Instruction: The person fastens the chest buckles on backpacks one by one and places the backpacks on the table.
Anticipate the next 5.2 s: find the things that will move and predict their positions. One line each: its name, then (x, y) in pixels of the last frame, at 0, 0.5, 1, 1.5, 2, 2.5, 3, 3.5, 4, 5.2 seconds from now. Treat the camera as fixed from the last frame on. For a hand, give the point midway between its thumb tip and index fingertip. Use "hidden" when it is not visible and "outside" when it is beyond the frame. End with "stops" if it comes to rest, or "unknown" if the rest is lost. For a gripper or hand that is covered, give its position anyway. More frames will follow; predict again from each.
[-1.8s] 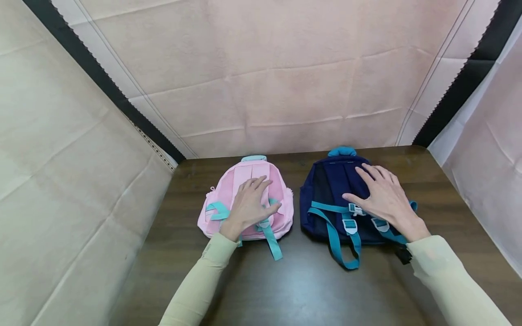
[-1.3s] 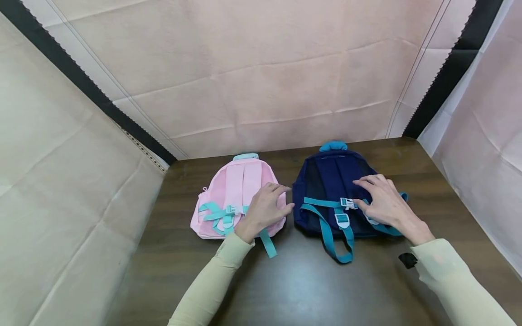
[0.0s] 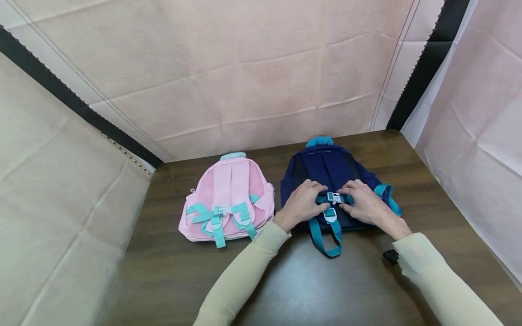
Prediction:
left hand: (326, 197) (333, 196) (329, 196) (327, 196) (328, 195) (328, 194) (330, 194) (331, 195) (331, 196) (299, 211)
right hand: (337, 199) (338, 199) (338, 198) (342, 195) (341, 193) (340, 193) (340, 194) (339, 195) (338, 197) (309, 195)

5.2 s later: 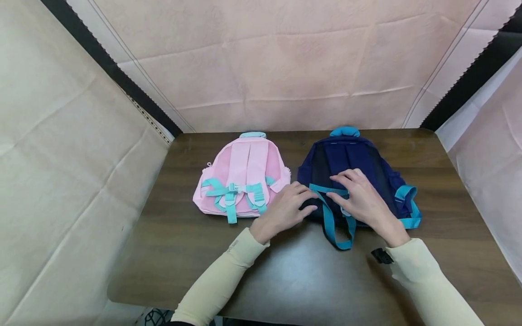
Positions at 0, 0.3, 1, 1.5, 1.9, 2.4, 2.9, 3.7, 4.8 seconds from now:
left hand: (315, 202) (289, 196) (238, 184) (233, 189) (233, 188) (233, 188) (232, 187) (233, 187) (237, 187)
right hand: (328, 187) (305, 187) (268, 183) (254, 189) (245, 190) (242, 190) (242, 190) (245, 186) (245, 185)

